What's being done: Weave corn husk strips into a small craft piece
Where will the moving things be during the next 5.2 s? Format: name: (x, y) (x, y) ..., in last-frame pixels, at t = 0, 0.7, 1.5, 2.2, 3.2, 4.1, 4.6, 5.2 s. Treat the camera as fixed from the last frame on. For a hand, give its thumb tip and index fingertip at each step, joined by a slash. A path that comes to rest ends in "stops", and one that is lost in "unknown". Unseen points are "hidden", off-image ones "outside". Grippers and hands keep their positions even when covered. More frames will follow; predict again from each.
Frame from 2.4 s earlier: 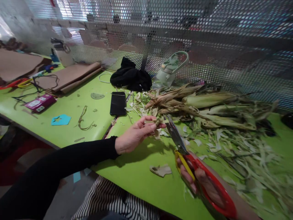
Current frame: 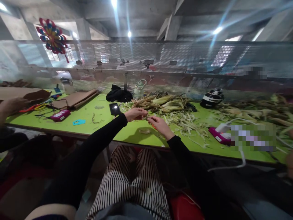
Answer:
dry brown husk bunch: (146, 101) (146, 101) (146, 101) (146, 101) (146, 101) (146, 101) (146, 99) (135, 100)
left hand: (151, 113)/(146, 115) (151, 108)/(150, 110) (148, 95)/(149, 97) (138, 113)/(139, 114) (151, 110)/(150, 110) (152, 110)/(150, 112) (149, 107)/(149, 108) (132, 101)/(131, 101)
right hand: (147, 119)/(147, 122) (150, 113)/(149, 116) (156, 115)/(157, 118) (160, 113)/(161, 114) (157, 111)/(157, 112) (152, 114)/(152, 115) (155, 113)/(155, 116) (155, 115)/(155, 116)

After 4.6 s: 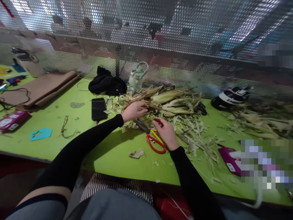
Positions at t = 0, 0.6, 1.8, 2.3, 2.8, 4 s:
dry brown husk bunch: (143, 97) (128, 94) (127, 100) stops
large pale green husk bundle: (166, 97) (166, 97) (175, 94) (179, 109) (184, 105) (181, 102)
left hand: (146, 110)/(146, 108) (124, 95)/(124, 93) (156, 103)/(157, 101) (162, 119)/(161, 117) (164, 115)/(160, 112) (163, 106)/(160, 107)
right hand: (152, 120)/(152, 122) (153, 120)/(153, 120) (159, 118)/(159, 116) unknown

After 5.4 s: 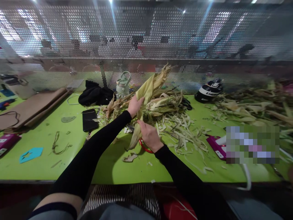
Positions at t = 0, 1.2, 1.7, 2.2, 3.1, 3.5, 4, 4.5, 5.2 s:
red and yellow scissors: (145, 146) (145, 146) (145, 146) (145, 146) (145, 146) (145, 146) (145, 146) (145, 146) (136, 138)
dry brown husk bunch: (113, 108) (125, 101) (130, 81) (143, 98) (129, 100) stops
large pale green husk bundle: (149, 89) (156, 97) stops
broad pale husk leaf: (136, 134) (137, 127) (136, 127) (137, 127) (138, 116) (141, 120) (137, 111) (136, 112) (126, 114)
left hand: (143, 98)/(143, 95) (127, 102)/(122, 92) (125, 96)/(122, 86) (151, 105)/(151, 95) (130, 120)/(131, 123) (135, 126)/(134, 126) (132, 126)/(131, 122) (132, 123)/(132, 123) (127, 117)/(128, 114)
right hand: (142, 126)/(137, 121) (139, 127)/(135, 124) (137, 128)/(133, 125) (143, 126)/(138, 124) (136, 121)/(137, 119) (146, 115)/(143, 117) (131, 129)/(135, 129) (134, 125)/(135, 126) (150, 142)/(148, 138)

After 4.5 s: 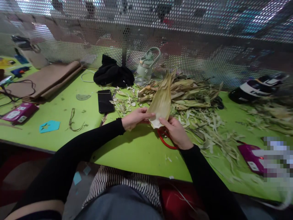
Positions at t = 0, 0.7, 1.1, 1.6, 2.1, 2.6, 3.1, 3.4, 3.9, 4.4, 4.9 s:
red and yellow scissors: (165, 137) (165, 133) (177, 132) (177, 133) (177, 136) (177, 139) (177, 140) (176, 139) (173, 138) (171, 137) (167, 136)
broad pale husk leaf: (162, 103) (149, 103) (144, 89) (153, 89) (155, 92) (157, 100) (158, 99) (159, 100) (163, 98) stops
left hand: (156, 114)/(155, 114) (151, 106)/(151, 103) (144, 95)/(146, 93) (148, 100)/(150, 98) (151, 102)/(153, 100) (153, 109)/(154, 107) (154, 108)/(153, 107) (156, 108)/(154, 107) (159, 110)/(156, 109) (156, 108)/(155, 106) (157, 109)/(157, 107)
right hand: (158, 117)/(156, 118) (170, 138)/(167, 133) (175, 138)/(177, 132) (171, 139)/(177, 127) unknown

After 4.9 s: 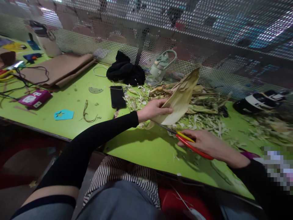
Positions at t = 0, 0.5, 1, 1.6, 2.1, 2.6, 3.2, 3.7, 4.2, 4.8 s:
red and yellow scissors: (181, 137) (165, 134) (178, 138) stops
broad pale husk leaf: (179, 101) (166, 98) (165, 115) (165, 119) (162, 134) (170, 136) (169, 134) (167, 125) (166, 122) (169, 115)
left hand: (173, 110)/(172, 109) (163, 103)/(163, 102) (166, 103)/(163, 106) (163, 102)/(160, 107) (170, 115)/(167, 119) (173, 118)/(168, 120) (168, 120)/(165, 120) (165, 119)/(165, 119) (165, 118)/(160, 116) (167, 116)/(165, 117)
right hand: (175, 141)/(179, 141) (170, 130)/(170, 127) (167, 112)/(165, 115) (167, 116)/(163, 119) (171, 113)/(171, 115) (175, 112)/(173, 117) (174, 112)/(174, 116) (168, 116)/(167, 119) (166, 116)/(168, 120) (170, 115)/(170, 117)

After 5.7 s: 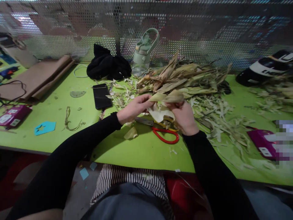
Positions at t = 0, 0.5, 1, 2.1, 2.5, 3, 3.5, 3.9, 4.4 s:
broad pale husk leaf: (163, 106) (186, 94) (167, 115) (162, 108) (163, 108) (162, 111) (159, 113) (155, 112) (151, 112)
narrow husk strip: hidden (105, 51) (159, 90) (168, 77) (163, 80) (163, 82) (158, 85) (158, 88) (157, 88)
left hand: (155, 101)/(154, 104) (119, 63)/(124, 62) (155, 102)/(150, 100) (158, 105)/(155, 105) (163, 110)/(156, 108) (160, 113)/(157, 112) (158, 106)/(154, 108) (155, 109)/(153, 109) (155, 110)/(149, 109)
right hand: (165, 102)/(167, 102) (181, 90)/(184, 95) (159, 106)/(160, 107) (159, 103)/(162, 105) (159, 104)/(163, 105) (162, 101)/(163, 102) (158, 105)/(159, 107) (156, 106)/(159, 109) (155, 109)/(159, 111)

